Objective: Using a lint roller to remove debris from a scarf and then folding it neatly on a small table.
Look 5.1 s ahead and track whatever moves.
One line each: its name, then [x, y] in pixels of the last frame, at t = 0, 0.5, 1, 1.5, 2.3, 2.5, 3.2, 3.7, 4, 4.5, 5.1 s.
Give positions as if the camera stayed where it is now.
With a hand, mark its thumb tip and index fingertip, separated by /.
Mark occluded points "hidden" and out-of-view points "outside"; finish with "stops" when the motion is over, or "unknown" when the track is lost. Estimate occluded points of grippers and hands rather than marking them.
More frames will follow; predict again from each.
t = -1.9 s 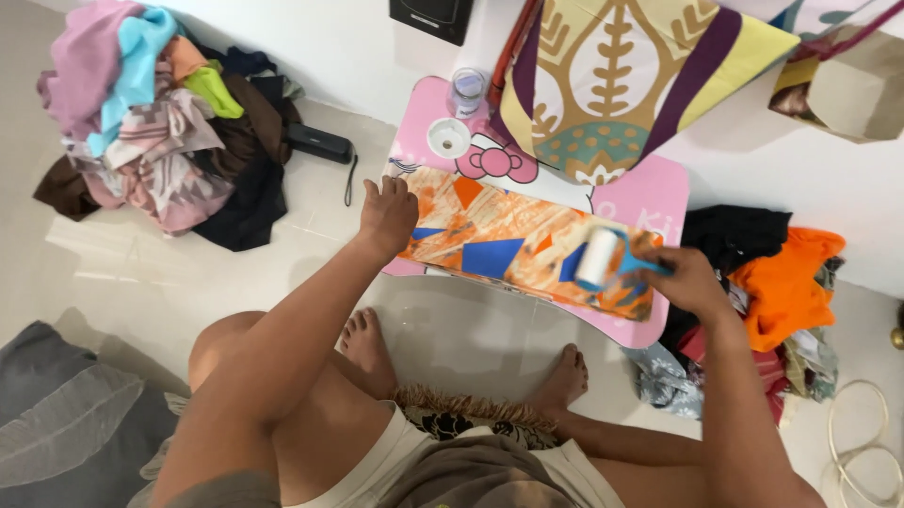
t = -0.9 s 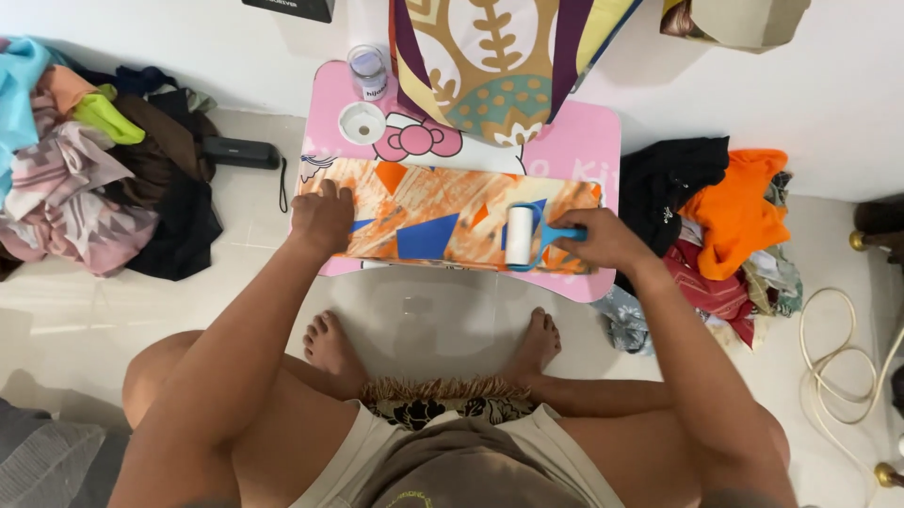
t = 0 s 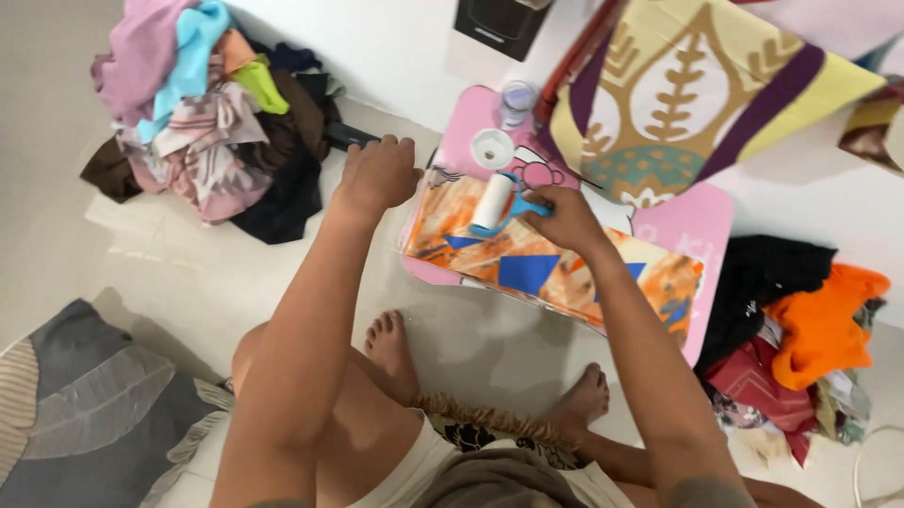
blue-handled lint roller: [506, 206] [500, 207] [436, 212] [498, 193] [687, 266] [587, 253] [710, 295] [716, 293] [646, 282] [703, 309] [661, 294]
left hand: [417, 172]/[402, 161] [398, 193]/[386, 177] [396, 198]/[388, 186] [441, 217]/[449, 198] [439, 235]/[447, 200] [434, 235]/[444, 201] [438, 233]/[443, 198] [436, 235]/[443, 196] [437, 234]/[444, 196] [438, 237]/[446, 199] [430, 235]/[440, 197]
right hand: [525, 219]/[526, 200] [522, 222]/[525, 205] [455, 229]/[458, 213] [519, 206]/[521, 190] [710, 283]/[710, 268] [606, 268]/[604, 250] [734, 311]/[733, 302] [740, 311]/[739, 299] [671, 301]/[669, 285] [728, 328]/[729, 314] [688, 313]/[686, 295]

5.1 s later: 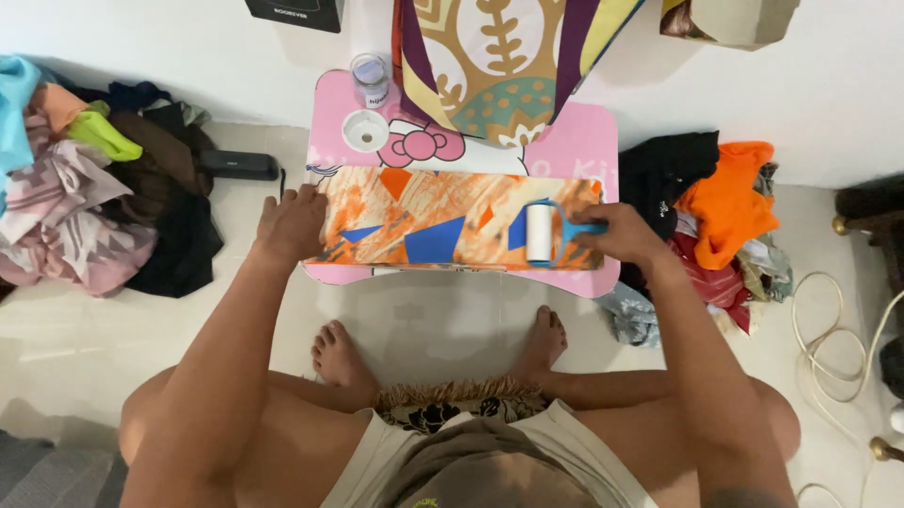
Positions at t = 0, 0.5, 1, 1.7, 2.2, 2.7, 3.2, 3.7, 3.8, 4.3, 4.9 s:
blue-handled lint roller: [552, 231] [550, 200] [565, 201] [439, 183] [405, 219] [373, 201] [317, 193] [319, 230] [306, 234] [330, 236] [347, 184]
left hand: [319, 248]/[316, 207] [312, 248]/[308, 212] [320, 245]/[307, 208] [307, 233]/[287, 202] [283, 239]/[264, 217] [282, 246]/[264, 226] [280, 246]/[262, 229] [277, 242]/[267, 230] [276, 241]/[270, 232] [275, 236]/[275, 228] [315, 257]/[309, 218]
right hand: [580, 241]/[574, 225] [571, 207]/[567, 192] [590, 212]/[587, 195] [462, 192]/[454, 173] [429, 227]/[424, 209] [396, 205]/[391, 189] [335, 195]/[331, 181] [339, 233]/[337, 219] [326, 240]/[321, 224] [349, 246]/[347, 228] [368, 188]/[364, 173]

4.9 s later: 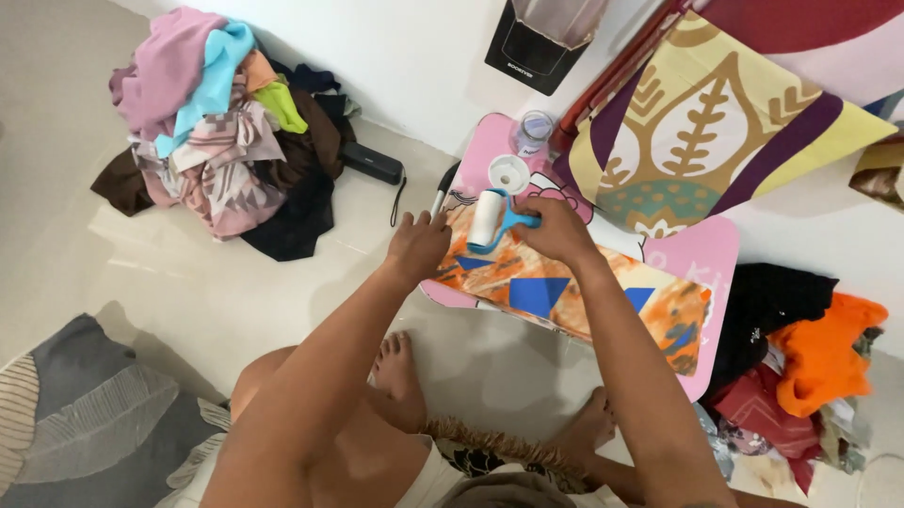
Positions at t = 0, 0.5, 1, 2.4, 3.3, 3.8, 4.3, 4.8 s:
blue-handled lint roller: [499, 220] [516, 250] [628, 298] [746, 351] [862, 297] outside outside [861, 295]
left hand: [433, 271]/[441, 234] [434, 254]/[447, 229] [431, 248]/[448, 228] [436, 261]/[467, 213] [414, 265]/[447, 215] [435, 260]/[447, 224] [432, 265]/[420, 255] [433, 268]/[422, 260]
right hand: [518, 231]/[516, 215] [531, 264]/[528, 246] [651, 313]/[646, 298] [758, 365]/[757, 354] [836, 333]/[861, 308] [903, 253]/outside outside [734, 267]/[746, 253]

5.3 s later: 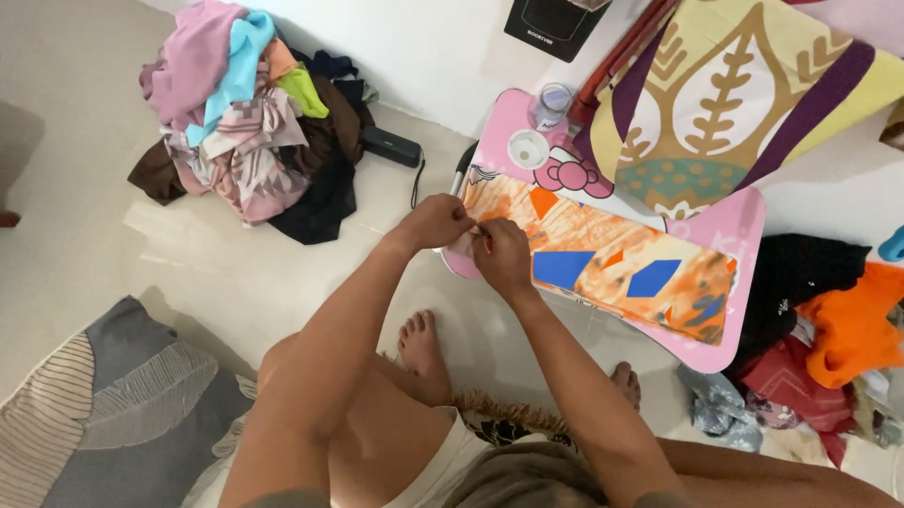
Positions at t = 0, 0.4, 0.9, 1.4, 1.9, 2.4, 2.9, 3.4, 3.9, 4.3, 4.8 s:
orange and blue patterned scarf: [596, 257] [610, 253] [620, 251] [621, 251] [620, 256] [626, 249] [627, 247] [610, 257] [594, 257] stops
left hand: [468, 225]/[459, 227] [456, 225]/[441, 221] [456, 243]/[443, 237] [449, 247]/[443, 247] [447, 248]/[442, 251] [445, 252]/[441, 256] [445, 254]/[436, 263] [448, 195]/[440, 185] [456, 161]/[454, 154] [472, 170]/[465, 167] [467, 169]/[464, 168]
right hand: [475, 239]/[479, 230] [554, 186]/[557, 200] [555, 163]/[558, 178] [553, 158]/[555, 173] [542, 168]/[539, 180] [560, 156]/[556, 164] [549, 134]/[548, 146] [500, 204]/[497, 206] [466, 258]/[469, 239] [448, 264]/[452, 242] [469, 259]/[465, 248]

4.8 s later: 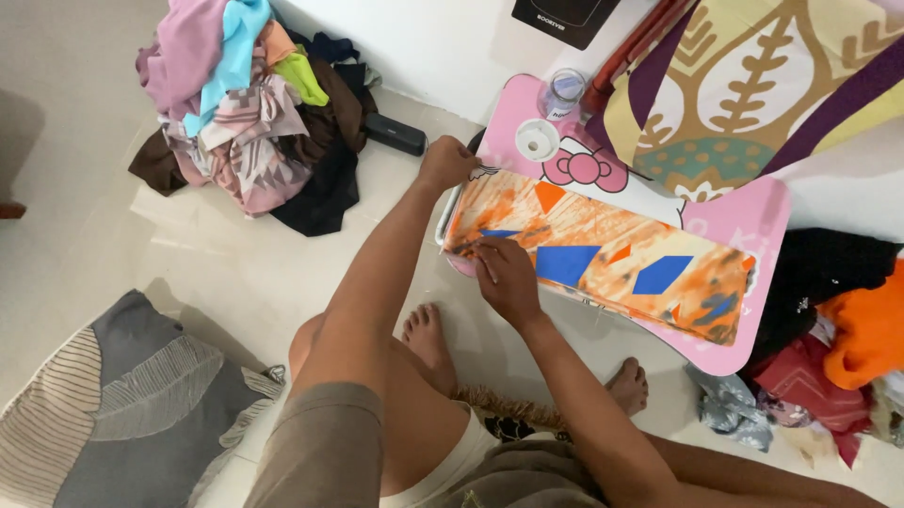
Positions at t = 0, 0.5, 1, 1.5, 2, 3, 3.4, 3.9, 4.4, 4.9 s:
blue-handled lint roller: outside outside outside outside outside [723, 250] [537, 236] [543, 209] [489, 187] [509, 228]
left hand: [473, 163]/[470, 161] [473, 157]/[471, 159] [521, 218]/[512, 178] [523, 226]/[509, 180] [535, 239]/[520, 183] [595, 330]/[625, 274] [592, 324]/[605, 280] [597, 314]/[606, 270] [585, 324]/[602, 274] [603, 326]/[612, 288]
right hand: [476, 259]/[472, 247] [465, 274]/[460, 252] [687, 265]/[719, 245] [692, 279]/[732, 259] [834, 299]/[838, 295] [730, 271]/[741, 243] [560, 246]/[551, 226] [571, 217]/[562, 197] [516, 197]/[504, 177] [530, 238]/[518, 217]

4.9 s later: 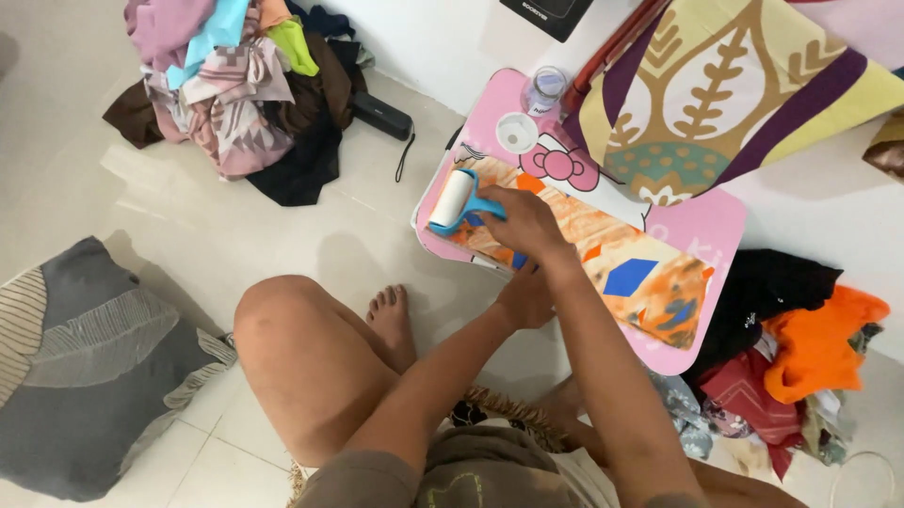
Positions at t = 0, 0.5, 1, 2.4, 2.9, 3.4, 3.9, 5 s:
blue-handled lint roller: [465, 203] [581, 222] [837, 269] outside stops
orange and blue patterned scarf: [582, 251] [582, 251] [582, 251] [572, 233] stops
left hand: [556, 313]/[567, 277] [552, 309]/[561, 248] [504, 231]/[480, 191] [452, 215]/[445, 189] [436, 213]/[431, 213] [432, 217]/[427, 217] [429, 218]/[424, 209] [491, 230]/[470, 197]
right hand: [488, 218]/[477, 198] [574, 249]/[586, 226] [765, 296]/[784, 283] [664, 330]/[666, 315] [673, 331]/[672, 323] [678, 326]/[677, 322] [671, 328]/[674, 325] [689, 318]/[748, 315]

